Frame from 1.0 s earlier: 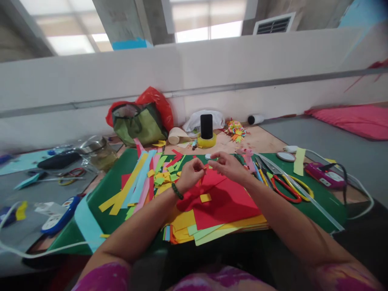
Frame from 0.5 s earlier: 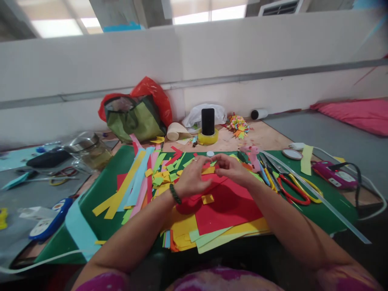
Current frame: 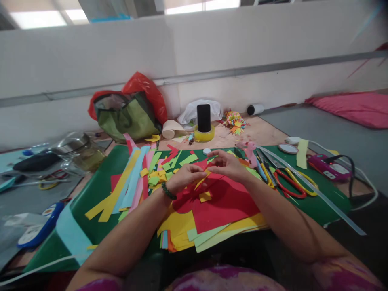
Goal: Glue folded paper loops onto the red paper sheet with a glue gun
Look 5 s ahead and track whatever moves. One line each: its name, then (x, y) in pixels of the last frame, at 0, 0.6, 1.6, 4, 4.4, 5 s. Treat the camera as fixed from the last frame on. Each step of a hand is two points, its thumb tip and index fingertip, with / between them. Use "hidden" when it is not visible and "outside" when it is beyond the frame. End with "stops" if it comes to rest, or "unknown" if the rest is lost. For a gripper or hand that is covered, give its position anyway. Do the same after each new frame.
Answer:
pink glue gun: (249, 152) (249, 152) (251, 148) (268, 201) (306, 150) (255, 153)
folded yellow paper strip: (203, 177) (207, 175) (225, 191) hidden (212, 212) (204, 201)
left hand: (211, 175)/(205, 180) (212, 175)/(205, 175) (227, 190)/(223, 193) unknown
right hand: (208, 169)/(207, 158) (210, 160)/(211, 156) (244, 157)/(250, 158) (263, 214)/(264, 217) (281, 154)/(285, 164) (247, 158)/(251, 159)

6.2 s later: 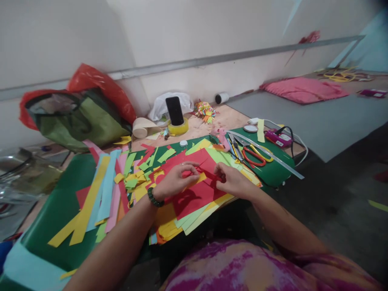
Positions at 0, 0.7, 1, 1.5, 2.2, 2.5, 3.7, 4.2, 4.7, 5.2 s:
folded yellow paper strip: (199, 179) (192, 185) (186, 171) (192, 173) (196, 174) (196, 174) (196, 178) (198, 175) stops
small red paper strip: (208, 173) hidden hidden hidden (205, 161) (202, 163) (197, 169) (196, 170) (199, 167) (198, 166)
left hand: (200, 176)/(197, 179) (197, 181)/(192, 184) (191, 167)/(186, 171) (196, 167)/(192, 170) (199, 169)/(195, 173) (199, 169)/(195, 172) (200, 169)/(193, 172) (202, 172)/(198, 180) stops
right hand: (217, 184)/(216, 177) (232, 172)/(219, 158) (227, 164)/(227, 167) (215, 160)/(219, 169) (206, 164)/(207, 167) (202, 166)/(204, 169) (196, 165)/(206, 160) (199, 164)/(206, 159) stops

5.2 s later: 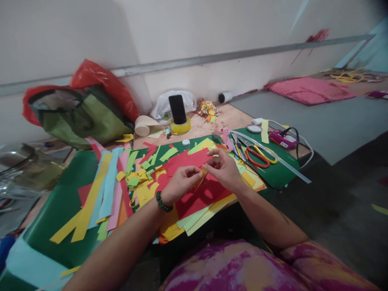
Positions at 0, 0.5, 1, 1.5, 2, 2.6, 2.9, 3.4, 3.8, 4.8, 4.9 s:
folded yellow paper strip: (202, 173) (204, 171) (205, 168) (180, 154) (136, 138) (145, 149) (149, 153) (155, 160) stops
left hand: (208, 173)/(203, 179) (208, 173)/(202, 183) (208, 174)/(204, 182) (181, 156)/(178, 161) (137, 141)/(135, 150) (141, 155)/(143, 156) (139, 147)/(143, 150) (212, 184)/(215, 177) (213, 181)/(213, 179) (212, 185)/(209, 186) (211, 186)/(209, 188)
right hand: (202, 165)/(208, 157) (204, 166)/(209, 156) (208, 164)/(211, 156) (225, 162)/(229, 154) (221, 177)/(233, 190) (217, 182)/(224, 193) (226, 180)/(231, 190) (224, 188)/(211, 182) (223, 190)/(207, 185) (221, 194)/(207, 190) (221, 194)/(207, 191)

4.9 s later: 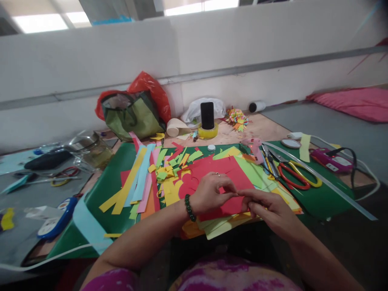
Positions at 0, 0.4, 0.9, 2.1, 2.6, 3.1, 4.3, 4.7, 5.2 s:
folded yellow paper strip: (184, 159) (184, 159) (184, 159) (186, 158) (194, 143) (227, 170) hidden hidden hidden
left hand: (238, 194)/(235, 195) (236, 187)/(232, 190) (248, 227)/(234, 224) (186, 159)/(179, 164) (193, 148)/(187, 152) (230, 178)/(223, 185) (161, 153)/(164, 149) (173, 159)/(170, 158) (168, 153)/(163, 149)
right hand: (249, 204)/(233, 198) (246, 202)/(231, 191) (261, 188)/(264, 190) (253, 189)/(251, 191) (249, 173)/(248, 174) (221, 170)/(223, 155) (231, 182)/(230, 182) (229, 187)/(228, 185) (228, 189)/(227, 188)

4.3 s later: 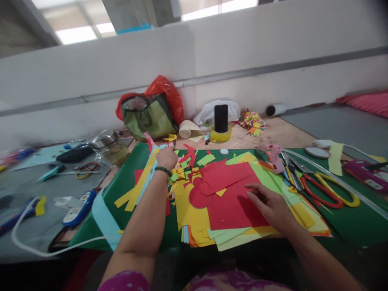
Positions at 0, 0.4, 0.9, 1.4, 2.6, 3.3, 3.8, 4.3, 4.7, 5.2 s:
light green paper strip: hidden hidden hidden hidden hidden (195, 148) (217, 164) (226, 169) (229, 171) (228, 173)
left hand: (173, 154)/(176, 150) (184, 160)/(181, 159) (179, 154)/(175, 150) (192, 160)/(188, 162) unknown
right hand: (246, 190)/(244, 189) (244, 195)/(242, 193) (242, 197)/(241, 196) (241, 197)/(240, 197) (242, 195)/(238, 196) (226, 161)/(214, 157) (221, 165)/(223, 170) (225, 169)/(226, 180) (227, 172)/(228, 182) (226, 173)/(228, 184)

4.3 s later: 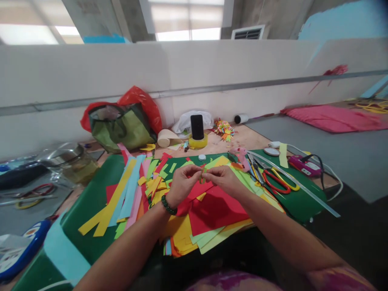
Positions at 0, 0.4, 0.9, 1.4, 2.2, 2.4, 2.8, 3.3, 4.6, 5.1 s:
light green paper strip: (203, 174) (206, 175) (205, 177) (209, 181) (209, 175) (213, 180) (215, 184) (218, 188) stops
left hand: (205, 172)/(202, 174) (208, 174)/(206, 177) (208, 174)/(205, 179) (212, 176)/(208, 180) (217, 183)/(215, 191) (220, 186)/(220, 195) (222, 191)/(221, 202) (225, 194)/(222, 206) stops
right hand: (201, 174)/(203, 183) (204, 176)/(206, 186) (203, 178)/(206, 187) (209, 173)/(211, 179) (215, 185)/(213, 185) (216, 174)/(215, 178) (214, 178)/(220, 188) (216, 180)/(219, 186) (223, 186)/(219, 188) (218, 183)/(214, 184)

